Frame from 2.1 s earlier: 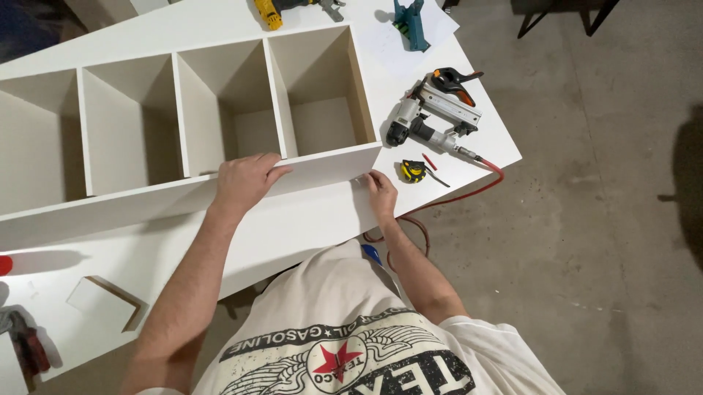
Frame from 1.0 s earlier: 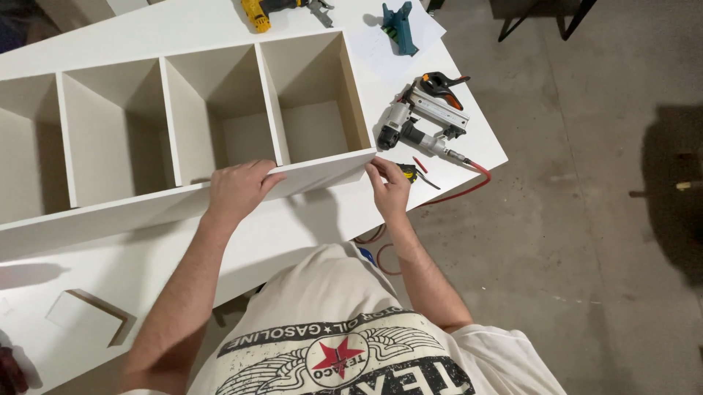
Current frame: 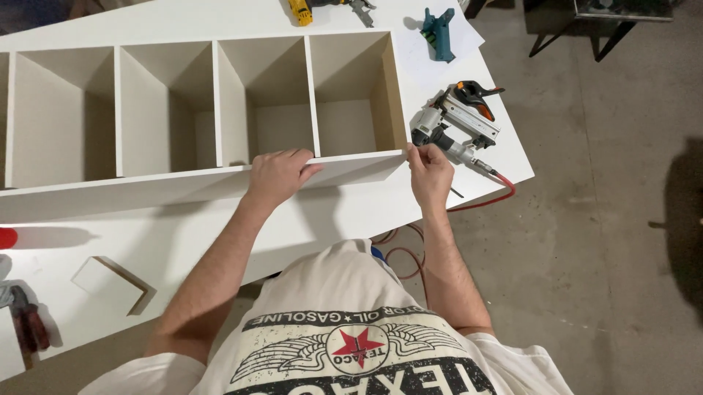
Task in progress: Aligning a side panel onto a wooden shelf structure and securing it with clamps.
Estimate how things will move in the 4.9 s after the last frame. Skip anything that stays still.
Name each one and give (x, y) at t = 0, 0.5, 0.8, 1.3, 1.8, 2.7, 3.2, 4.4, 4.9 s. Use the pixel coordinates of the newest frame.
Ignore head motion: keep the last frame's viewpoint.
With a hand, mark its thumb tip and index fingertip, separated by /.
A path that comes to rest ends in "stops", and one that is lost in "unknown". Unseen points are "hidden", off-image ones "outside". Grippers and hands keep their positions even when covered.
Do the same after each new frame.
small white MDF block: (110, 286) (110, 286) (110, 286) (110, 286) (121, 280) (351, 105) (345, 110) (345, 146) (368, 147)
left hand: (319, 168)/(307, 164) (305, 167)/(307, 161) (261, 175)/(265, 179) (252, 193)/(257, 186) (263, 183)/(271, 183) (324, 165)/(306, 146) (331, 162)/(306, 148) (337, 160)/(332, 142) (347, 166)/(354, 142)
right hand: (412, 149)/(410, 156) (363, 194)/(360, 199) (311, 237)/(312, 240) (140, 308)/(145, 279) (145, 306)/(151, 260) (366, 105)/(356, 82) (354, 104)/(350, 93) (369, 167)/(370, 153) (407, 132)/(406, 115)

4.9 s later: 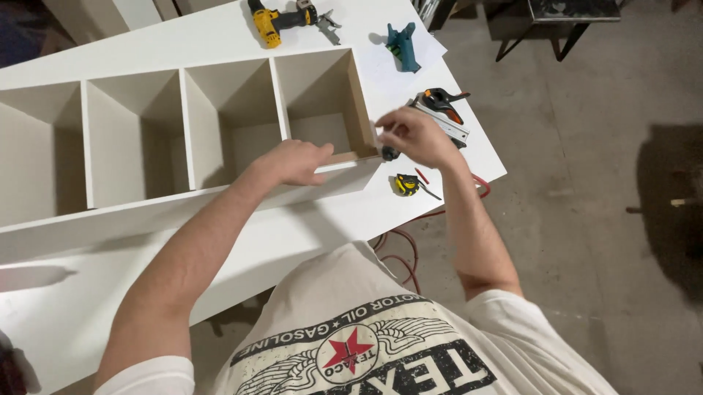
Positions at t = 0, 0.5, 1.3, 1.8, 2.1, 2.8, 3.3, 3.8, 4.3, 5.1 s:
small white MDF block: (341, 159) (364, 154) (367, 153) (359, 156) (359, 156) (359, 155) (359, 155) (360, 155) stops
left hand: (322, 180)/(327, 155) (354, 166)/(348, 167) (355, 157)/(359, 159) (349, 176)/(355, 155) (348, 175)/(357, 154) (348, 175)/(355, 156) (352, 174)/(353, 157) (353, 175)/(352, 160) (356, 175)/(357, 158) (362, 165)/(355, 165)
right hand: (376, 142)/(373, 125) (373, 168)/(382, 153) stops

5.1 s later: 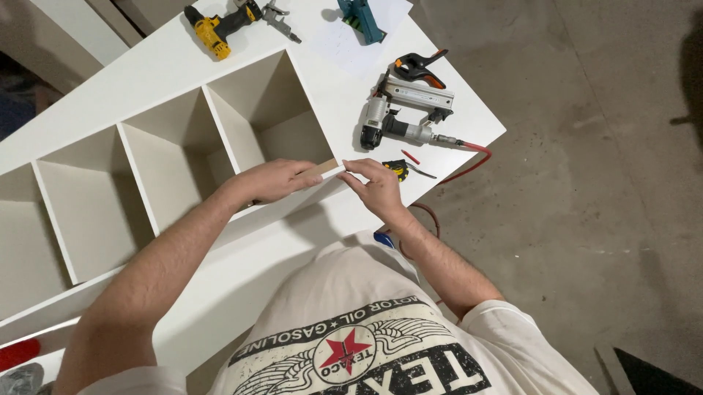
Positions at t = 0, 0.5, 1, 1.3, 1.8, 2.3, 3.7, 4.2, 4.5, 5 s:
left hand: (319, 181)/(318, 177) (318, 172)/(321, 176) (316, 176)/(318, 183) (318, 173)/(318, 179) (318, 173)/(317, 179) (316, 174)/(316, 181) (309, 196)/(318, 170) stops

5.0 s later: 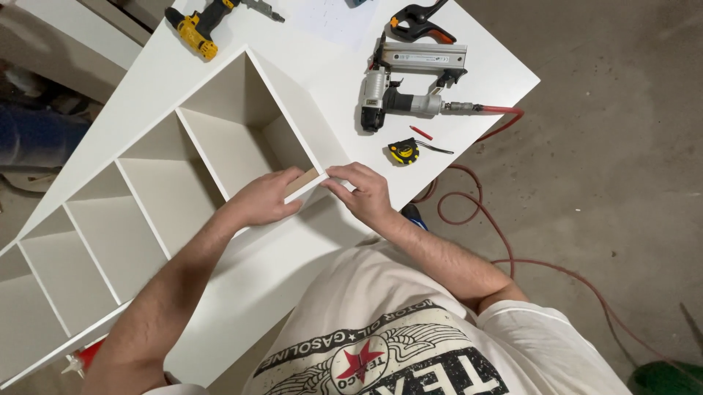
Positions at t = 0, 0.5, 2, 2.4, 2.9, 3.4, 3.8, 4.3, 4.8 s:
black and orange spring clamp: (418, 22) (418, 22) (418, 22) (418, 22) (418, 22) (420, 18) (406, 83) (384, 252) (365, 242)
left hand: (301, 206)/(302, 183) (299, 208)/(303, 181) (295, 187)/(305, 187) (298, 222)/(313, 184) (284, 214)/(306, 178) (277, 216)/(299, 177) (279, 218)/(302, 177) (291, 207)/(311, 168) (289, 209)/(290, 150)
right hand: (324, 181)/(326, 171) (328, 178)/(322, 172) (327, 179)/(322, 170) (327, 181)/(323, 170) (335, 167)/(331, 155) (441, 30)/(447, 27) (430, 76)/(438, 72) (366, 215)/(371, 242) (353, 234)/(342, 195)

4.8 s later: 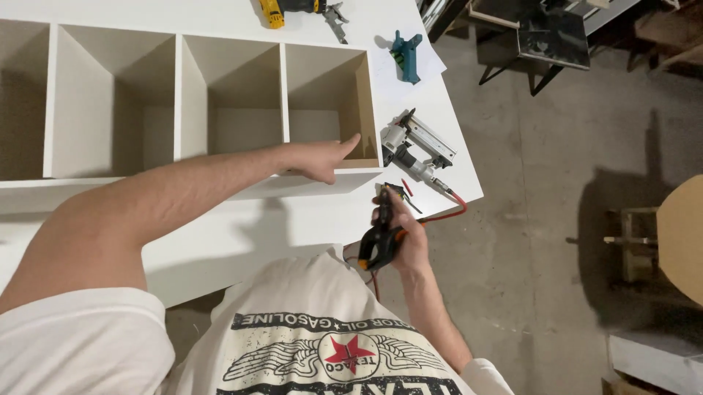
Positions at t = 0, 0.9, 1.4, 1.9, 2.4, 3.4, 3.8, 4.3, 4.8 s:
small white MDF block: (354, 163) (349, 163) (347, 163) (345, 160) (337, 161) (328, 163) stops
black and orange spring clamp: (381, 236) (393, 169) (403, 142) (394, 139) (361, 151) (364, 160) stops
left hand: (329, 178)/(358, 134) (329, 182)/(356, 139) (326, 176)/(354, 143) (327, 176)/(354, 138) (327, 181)/(349, 131) (328, 188)/(326, 165) (328, 256)/(328, 245) (394, 245)/(382, 229) (406, 240)/(387, 219)
right hand: (398, 219)/(386, 190) (471, 160)/(399, 107) (462, 130)/(424, 82) (394, 117)/(406, 107) (356, 133)/(360, 130) (422, 204)/(424, 162) (391, 284)/(387, 286) (473, 219)/(473, 216) (449, 174)/(444, 164)

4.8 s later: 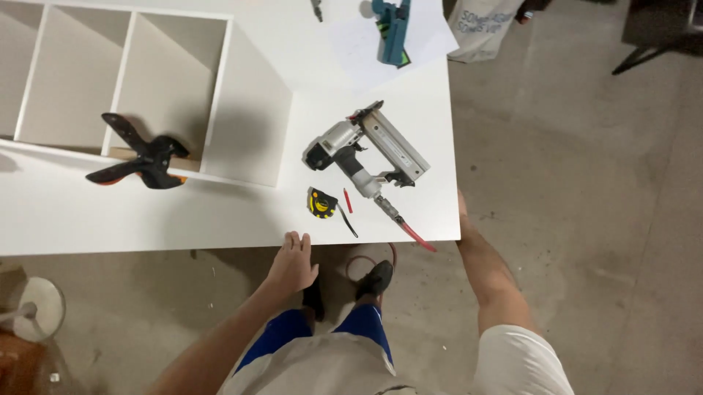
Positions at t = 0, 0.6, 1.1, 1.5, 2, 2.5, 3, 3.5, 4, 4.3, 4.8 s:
black and orange spring clamp: hidden (477, 311) (243, 274) (197, 225) (175, 212) (182, 216) stops
left hand: (318, 266)/(306, 235) (316, 272)/(305, 243) (164, 328)/(156, 336) (81, 308)/(93, 309) outside outside outside outside outside outside outside/(5, 92)
right hand: (440, 199)/(441, 184) (462, 323)/(460, 338) (231, 298)/(244, 276) (187, 248)/(197, 222) (153, 216)/(152, 205) (48, 247)/(56, 244) (13, 273)/(26, 271) (80, 307)/(97, 308) outside/(7, 279) outside outside

